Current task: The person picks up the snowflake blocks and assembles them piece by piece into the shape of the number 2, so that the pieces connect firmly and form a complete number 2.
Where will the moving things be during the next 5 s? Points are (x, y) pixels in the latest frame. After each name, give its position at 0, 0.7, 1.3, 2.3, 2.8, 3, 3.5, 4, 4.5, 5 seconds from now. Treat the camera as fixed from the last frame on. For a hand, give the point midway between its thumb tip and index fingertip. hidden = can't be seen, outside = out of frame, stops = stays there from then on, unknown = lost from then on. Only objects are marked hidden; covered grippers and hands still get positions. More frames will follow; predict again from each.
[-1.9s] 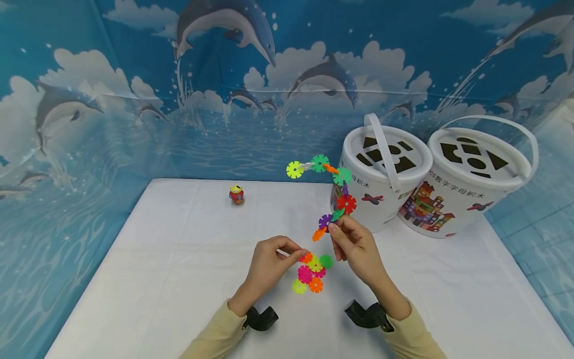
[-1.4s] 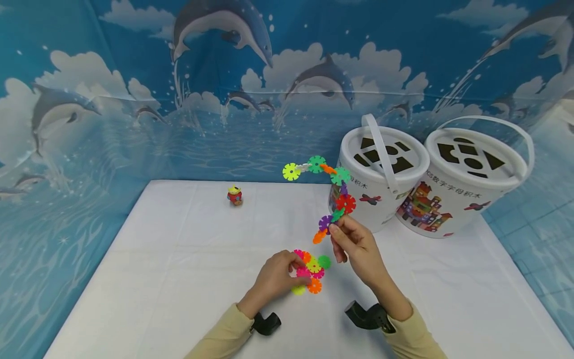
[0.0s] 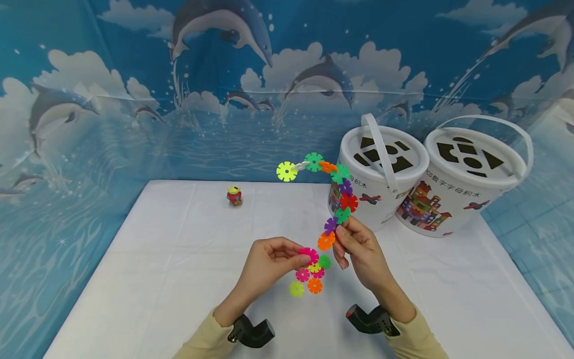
multicolored snowflake block chain: (348, 202) (344, 206) (342, 214) (339, 214) (334, 208) (332, 206) (328, 200) (326, 191) (334, 188) (338, 187)
pink snowflake block: (309, 256) (310, 259) (304, 261) (304, 260) (303, 255) (301, 255) (304, 253) (311, 246) (317, 245) (322, 245)
left hand: (316, 256) (318, 257) (311, 260) (312, 257) (309, 252) (308, 252) (308, 251) (310, 250) (311, 281) (308, 288)
right hand: (346, 233) (340, 237) (334, 248) (332, 246) (322, 250) (317, 258) (318, 256) (326, 247) (330, 244) (336, 245)

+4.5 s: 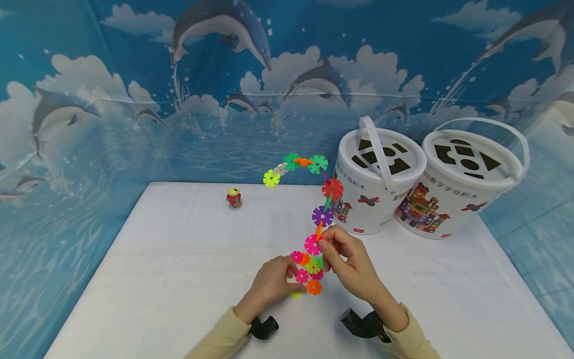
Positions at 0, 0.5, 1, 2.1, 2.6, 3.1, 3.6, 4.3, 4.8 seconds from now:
multicolored snowflake block chain: (332, 189) (336, 188) (338, 187) (341, 186) (345, 187) (349, 192) (360, 196) (346, 192) (354, 192)
yellow snowflake block: (296, 293) (294, 291) (290, 290) (301, 262) (307, 252) (303, 250) (310, 246) (314, 251) (310, 247)
left hand: (310, 282) (307, 289) (301, 295) (313, 266) (318, 254) (315, 255) (320, 256) (322, 263) (318, 256)

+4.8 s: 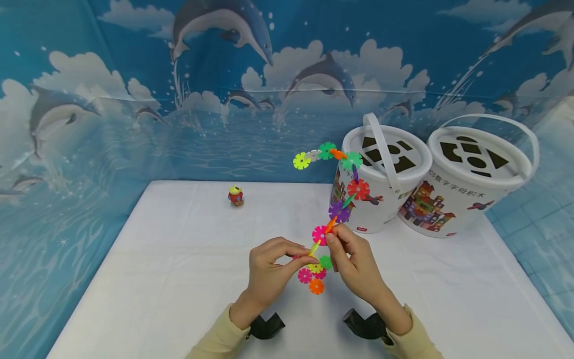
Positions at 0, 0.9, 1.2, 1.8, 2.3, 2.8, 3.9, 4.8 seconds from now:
multicolored snowflake block chain: (358, 190) (362, 187) (361, 186) (362, 185) (363, 186) (368, 191) (358, 192) (333, 181)
pink snowflake block: (321, 235) (332, 236) (334, 239) (333, 235) (329, 235) (326, 238) (319, 236) (300, 222)
yellow snowflake block: (314, 248) (326, 251) (329, 254) (328, 249) (323, 248) (320, 252) (313, 249) (293, 233)
pink snowflake block: (305, 275) (305, 275) (302, 276) (312, 261) (311, 263) (308, 264) (309, 258) (290, 240)
left hand: (321, 256) (314, 276) (311, 277) (318, 262) (319, 265) (318, 265) (314, 257) (295, 238)
right hand: (336, 244) (348, 242) (348, 240) (348, 238) (344, 239) (341, 245) (334, 246) (340, 229)

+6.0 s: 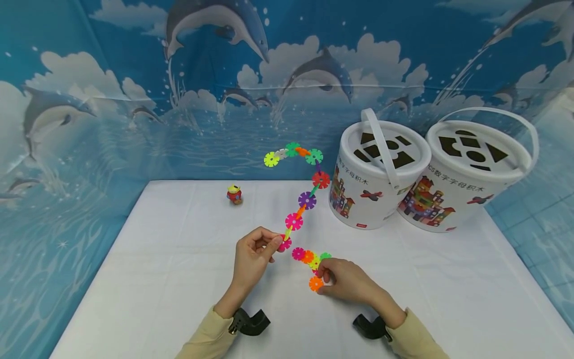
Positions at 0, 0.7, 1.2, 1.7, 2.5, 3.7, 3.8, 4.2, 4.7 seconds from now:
multicolored snowflake block chain: (320, 181) (320, 179) (326, 181) (333, 186) (339, 192) (346, 200) (345, 199) (332, 188) (326, 185)
pink snowflake block: (293, 221) (294, 221) (297, 224) (301, 228) (303, 234) (304, 238) (303, 237) (293, 227) (288, 223)
yellow snowflake block: (288, 234) (288, 234) (291, 237) (294, 242) (295, 247) (295, 250) (294, 249) (284, 239) (280, 235)
pink snowflake block: (283, 242) (284, 245) (285, 249) (287, 254) (287, 257) (286, 260) (285, 259) (276, 250) (272, 247)
orange snowflake block: (316, 283) (313, 255) (307, 243) (303, 250) (299, 255) (297, 259) (297, 258) (290, 247) (286, 243)
left hand: (291, 239) (290, 241) (293, 244) (296, 248) (296, 251) (295, 254) (295, 254) (287, 244) (282, 240)
right hand: (327, 285) (324, 255) (320, 245) (318, 252) (321, 265) (319, 268) (317, 267) (318, 251) (333, 258)

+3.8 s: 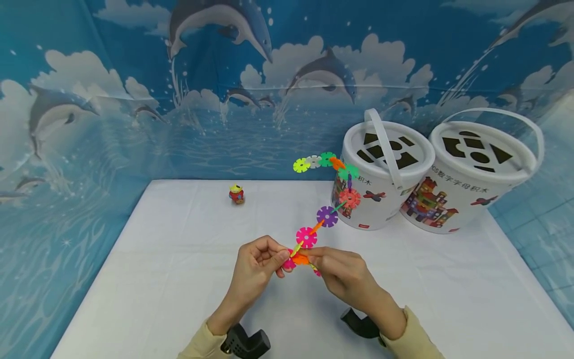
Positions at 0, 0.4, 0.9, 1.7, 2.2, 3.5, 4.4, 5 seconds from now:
multicolored snowflake block chain: (349, 199) (335, 188) (329, 185) (331, 184) (328, 181) (340, 189) (341, 193) (343, 194)
pink snowflake block: (306, 237) (296, 228) (291, 224) (293, 225) (292, 223) (300, 231) stops
yellow snowflake block: (297, 249) (287, 240) (283, 236) (284, 238) (283, 236) (291, 244) stops
pink snowflake block: (288, 259) (279, 250) (275, 247) (277, 249) (276, 247) (283, 255) stops
orange snowflake block: (300, 259) (293, 247) (289, 243) (291, 245) (291, 244) (297, 253) stops
green snowflake block: (327, 260) (327, 260) (327, 260) (327, 255) (322, 246) (315, 252) stops
left hand: (298, 255) (290, 244) (285, 241) (287, 242) (286, 242) (293, 250) stops
right hand: (320, 268) (321, 252) (336, 259) (338, 255) (334, 243) (327, 254) stops

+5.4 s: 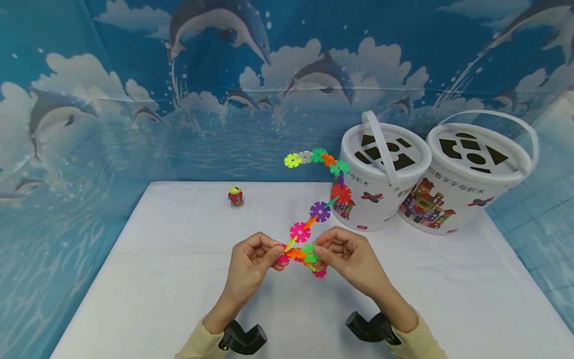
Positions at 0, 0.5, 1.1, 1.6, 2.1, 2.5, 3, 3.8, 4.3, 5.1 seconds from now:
multicolored snowflake block chain: (340, 194) (339, 190) (346, 191) (330, 196) (333, 196) (315, 186) (312, 184) (313, 187) (319, 193) (332, 200)
pink snowflake block: (300, 232) (303, 229) (307, 228) (294, 236) (291, 234) (275, 223) (272, 221) (270, 220) (276, 222) (283, 230)
yellow snowflake block: (291, 244) (295, 242) (298, 240) (286, 250) (281, 246) (266, 235) (262, 234) (260, 232) (264, 233) (271, 242)
pink snowflake block: (282, 254) (288, 255) (291, 250) (278, 260) (272, 256) (257, 245) (253, 244) (251, 242) (255, 242) (259, 250)
orange snowflake block: (296, 253) (302, 251) (304, 249) (292, 257) (287, 255) (271, 244) (267, 242) (266, 242) (269, 243) (275, 252)
green snowflake block: (309, 252) (315, 249) (318, 247) (307, 254) (302, 252) (288, 242) (283, 240) (281, 241) (285, 241) (291, 251)
magenta snowflake block: (298, 254) (298, 254) (298, 254) (298, 254) (298, 254) (298, 254) (298, 254) (302, 244) (306, 243) (308, 253)
left hand: (292, 250) (298, 248) (309, 260) (319, 262) (312, 256) (299, 248) (294, 246) (291, 245) (294, 247) (302, 258)
right hand: (323, 250) (328, 248) (330, 248) (320, 254) (317, 251) (323, 246) (310, 255) (316, 244) (322, 241) (324, 262)

